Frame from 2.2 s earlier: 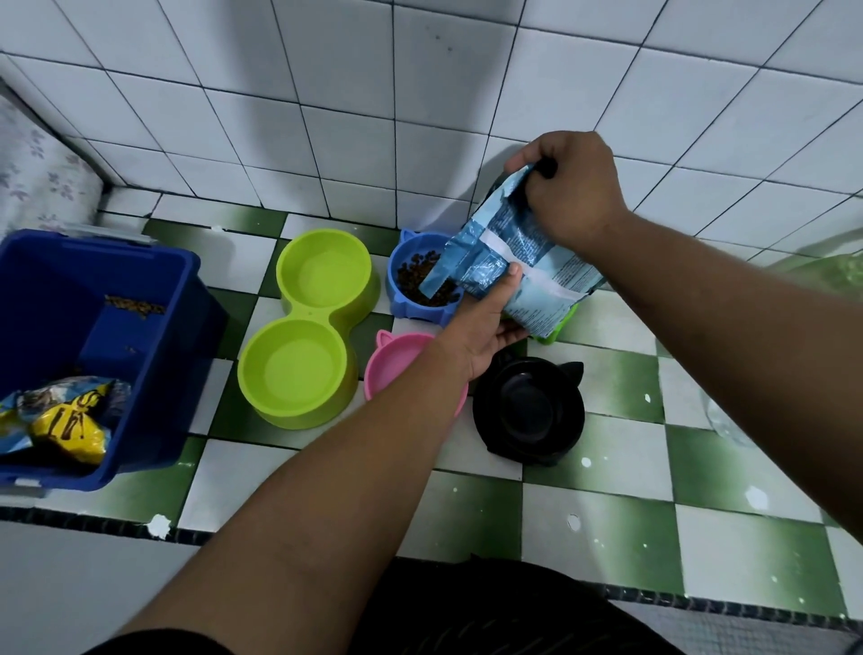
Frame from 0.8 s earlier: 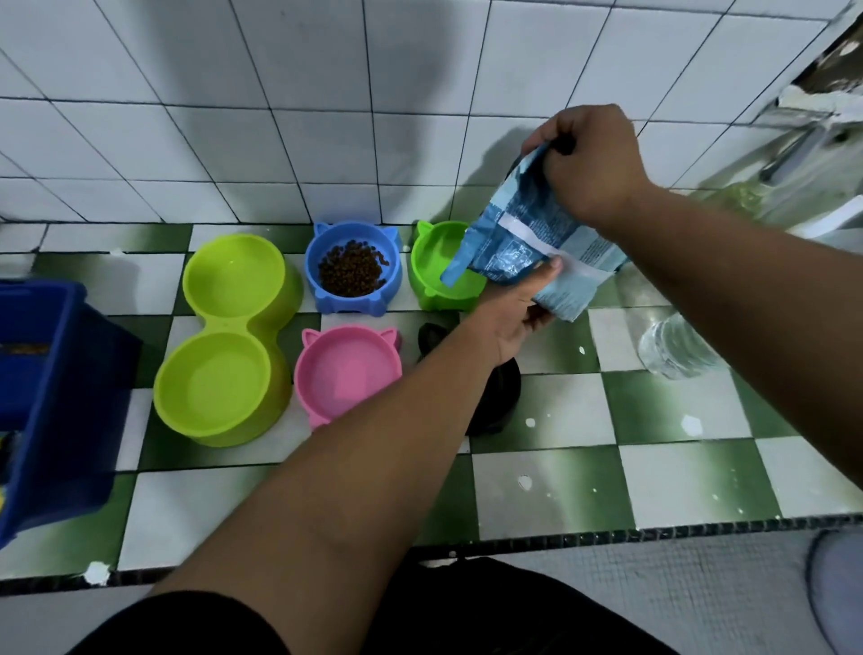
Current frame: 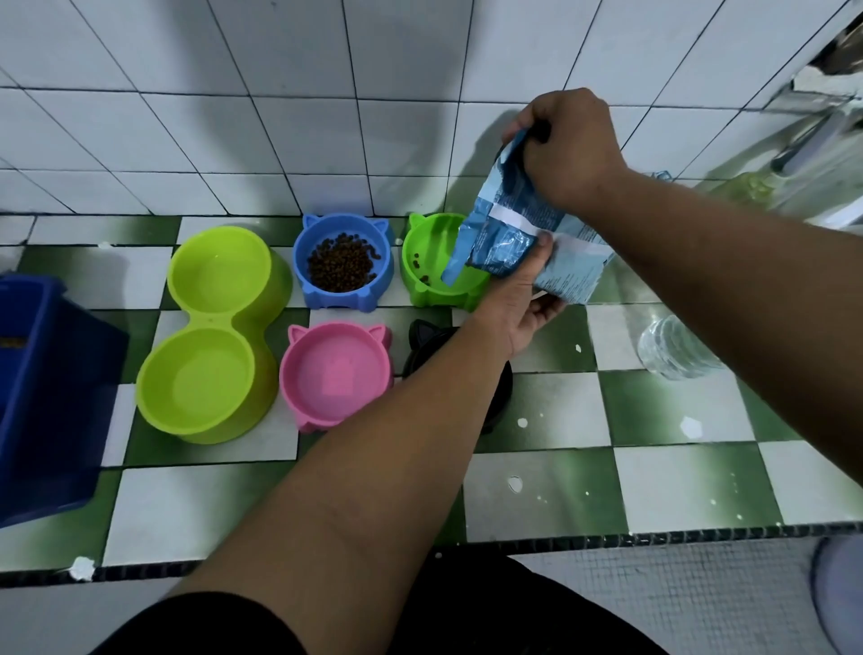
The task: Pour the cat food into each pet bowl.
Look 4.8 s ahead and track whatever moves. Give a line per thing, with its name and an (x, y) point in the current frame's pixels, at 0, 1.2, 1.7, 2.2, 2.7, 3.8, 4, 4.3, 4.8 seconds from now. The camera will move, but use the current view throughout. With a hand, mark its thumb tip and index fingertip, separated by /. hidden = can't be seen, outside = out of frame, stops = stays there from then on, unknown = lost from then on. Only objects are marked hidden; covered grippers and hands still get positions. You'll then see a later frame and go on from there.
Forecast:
light blue cat food bag: (533, 232) (533, 230) (534, 226) (534, 230) (533, 226) (502, 262) (467, 312) (432, 355) (404, 355)
left hand: (554, 239)/(551, 265) (515, 223)/(547, 256) (513, 221)/(545, 256) (513, 223)/(543, 257) (511, 217)/(540, 254) (505, 294)/(474, 276) (481, 348)/(460, 330) (450, 376)/(456, 368) (422, 361)/(443, 364)
right hand: (554, 143)/(508, 143) (539, 144)/(492, 145) (541, 142)/(495, 147) (543, 148)/(496, 147) (561, 141)/(511, 137) (595, 179)/(531, 148) (518, 242)/(458, 216) (430, 276)/(383, 273) (376, 278)/(334, 279)

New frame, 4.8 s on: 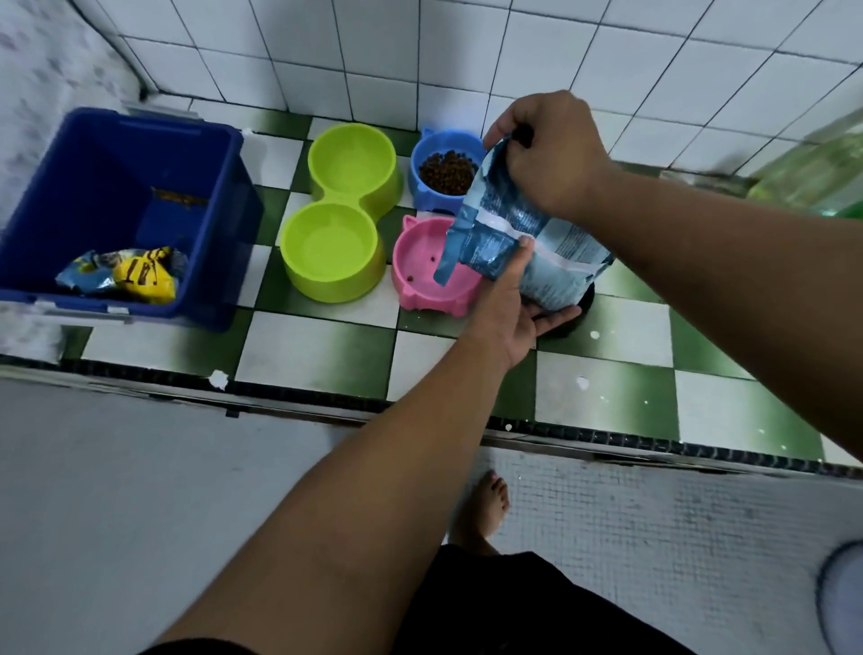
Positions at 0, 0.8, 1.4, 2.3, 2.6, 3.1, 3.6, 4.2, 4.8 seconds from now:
light blue cat food bag: (523, 232) (522, 237) (533, 236) (638, 220) (654, 265) (654, 277) (654, 274) (653, 266) (667, 277)
left hand: (536, 242)/(543, 260) (533, 245)/(545, 266) (537, 250)/(534, 265) (628, 238)/(601, 238) (658, 278)/(637, 286) (652, 281)/(656, 299) (656, 281)/(642, 293) (653, 277)/(637, 285) (662, 292)/(642, 295)
right hand: (529, 146)/(487, 148) (522, 150)/(479, 156) (557, 149)/(509, 151) (700, 116)/(647, 113) (699, 177)/(653, 179) (669, 200)/(624, 205) (671, 189)/(627, 196) (670, 181)/(623, 189) (696, 193)/(649, 195)

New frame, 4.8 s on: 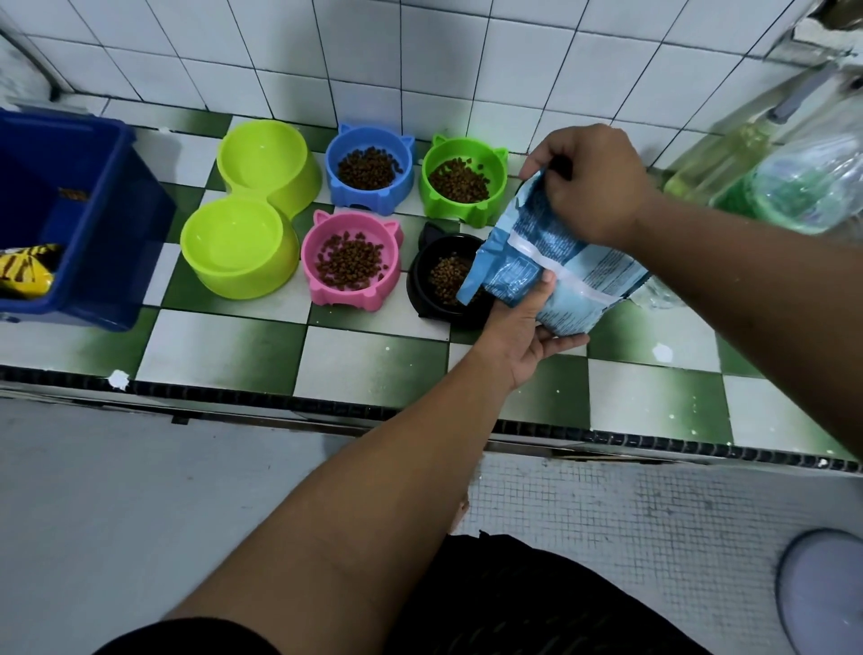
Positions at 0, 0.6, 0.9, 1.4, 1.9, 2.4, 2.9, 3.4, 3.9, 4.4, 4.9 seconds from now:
light blue cat food bag: (556, 263) (559, 264) (534, 268) (478, 264) (443, 258) (259, 199) outside outside outside outside outside
left hand: (555, 278)/(547, 284) (541, 276)/(519, 269) (516, 269)/(501, 265) (460, 247)/(440, 241) (426, 231)/(408, 204) (248, 159)/(241, 150) outside outside outside/(14, 241) outside/(30, 237) (15, 149)/(35, 137)
right hand: (564, 177)/(524, 181) (619, 196)/(593, 181) (623, 220)/(617, 196) (567, 237)/(577, 204) (544, 211)/(556, 183) (386, 152)/(371, 108) (37, 50)/outside (25, 99)/(3, 71) (55, 232)/(28, 212) (62, 256)/(55, 233) (20, 166)/(28, 155)

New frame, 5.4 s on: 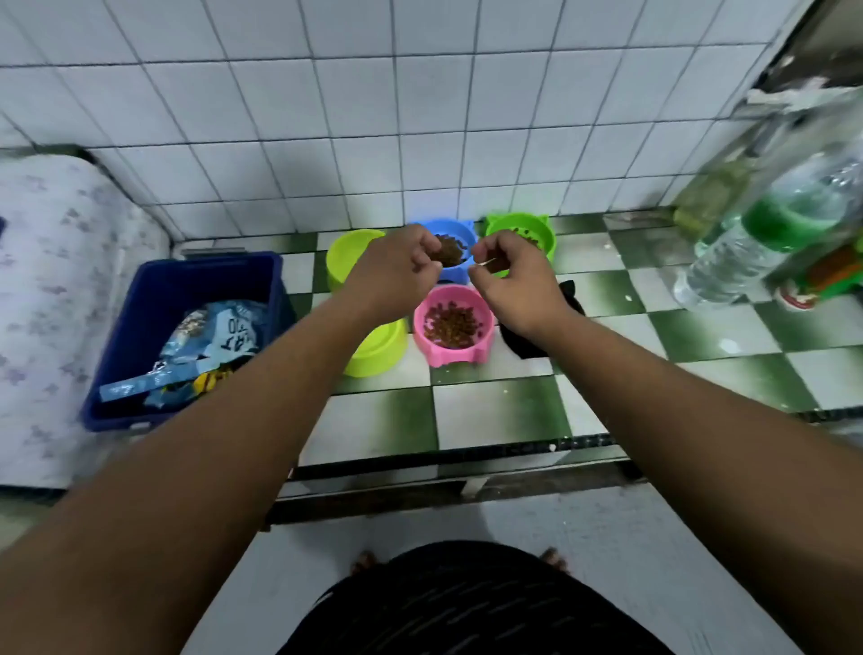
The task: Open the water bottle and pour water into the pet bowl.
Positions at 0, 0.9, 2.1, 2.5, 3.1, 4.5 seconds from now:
clear water bottle with green label: (762, 236) (762, 236) (770, 233) (774, 233) (773, 232) (791, 223)
white bottle cap: hidden outside outside outside outside (744, 336)
left hand: (430, 269)/(436, 257) (804, 267)/(759, 210) (813, 268)/(769, 209) (819, 268)/(771, 208) (819, 267)/(767, 209) (860, 251)/(788, 196)
right hand: (478, 269)/(479, 263) outside outside outside outside (738, 336)/(763, 334)

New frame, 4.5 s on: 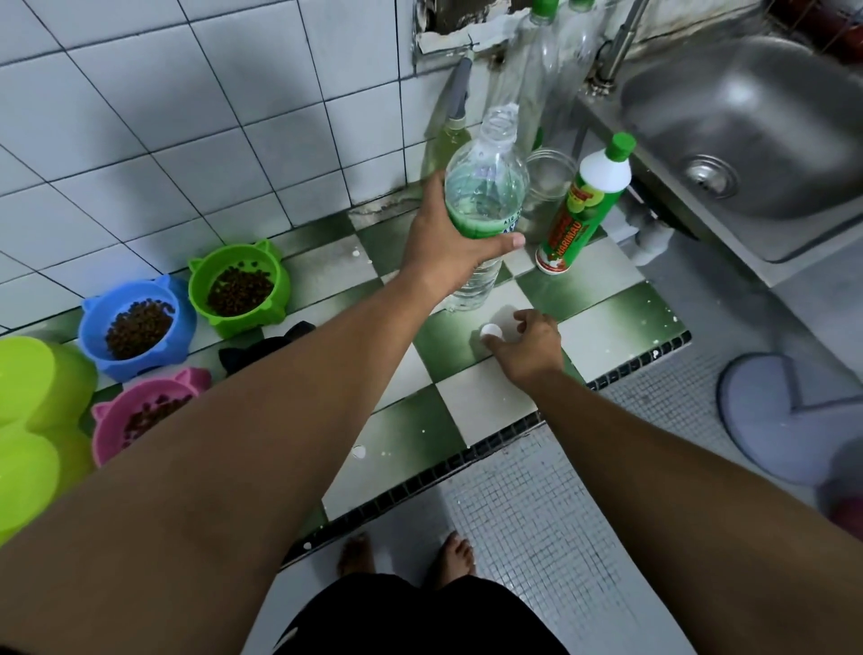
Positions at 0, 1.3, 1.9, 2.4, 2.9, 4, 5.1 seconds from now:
clear water bottle with green label: (483, 205) (72, 287) (91, 311) (101, 332) (105, 333) (109, 333) (102, 337)
left hand: (528, 241)/(462, 178) (75, 275)/(32, 276) (40, 300)/(40, 313) (47, 315)/(92, 332) (56, 320)/(102, 333) (60, 324)/(107, 337) (46, 324)/(96, 337)
right hand: (484, 335)/(515, 319) (174, 363)/(201, 283) (203, 349)/(180, 274) (209, 355)/(171, 287) (212, 347)/(165, 286) stops

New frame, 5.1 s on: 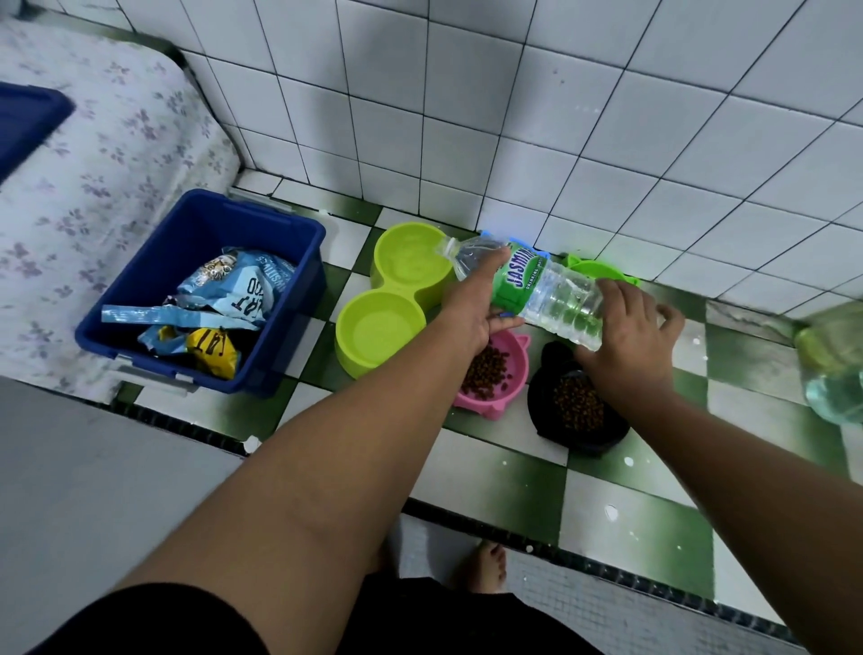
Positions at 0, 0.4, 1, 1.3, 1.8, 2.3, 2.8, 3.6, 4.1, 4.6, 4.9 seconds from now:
clear water bottle with green label: (530, 285) (540, 275) (522, 324) (516, 331) (515, 335) (514, 336) (517, 336) (536, 321) (838, 353) outside outside
left hand: (516, 254)/(511, 276) (535, 248)/(493, 265) (511, 303)/(483, 313) (499, 313)/(486, 323) (498, 320)/(489, 331) (499, 322)/(490, 332) (501, 323)/(490, 333) (537, 303)/(486, 280) outside/(844, 285) outside outside
right hand: (586, 352)/(602, 287) (579, 353)/(615, 287) (586, 387)/(601, 318) (590, 391)/(592, 320) (592, 395)/(591, 319) (597, 396)/(594, 320) (599, 394)/(596, 319) (568, 397)/(618, 339) (731, 435)/(836, 429) outside outside

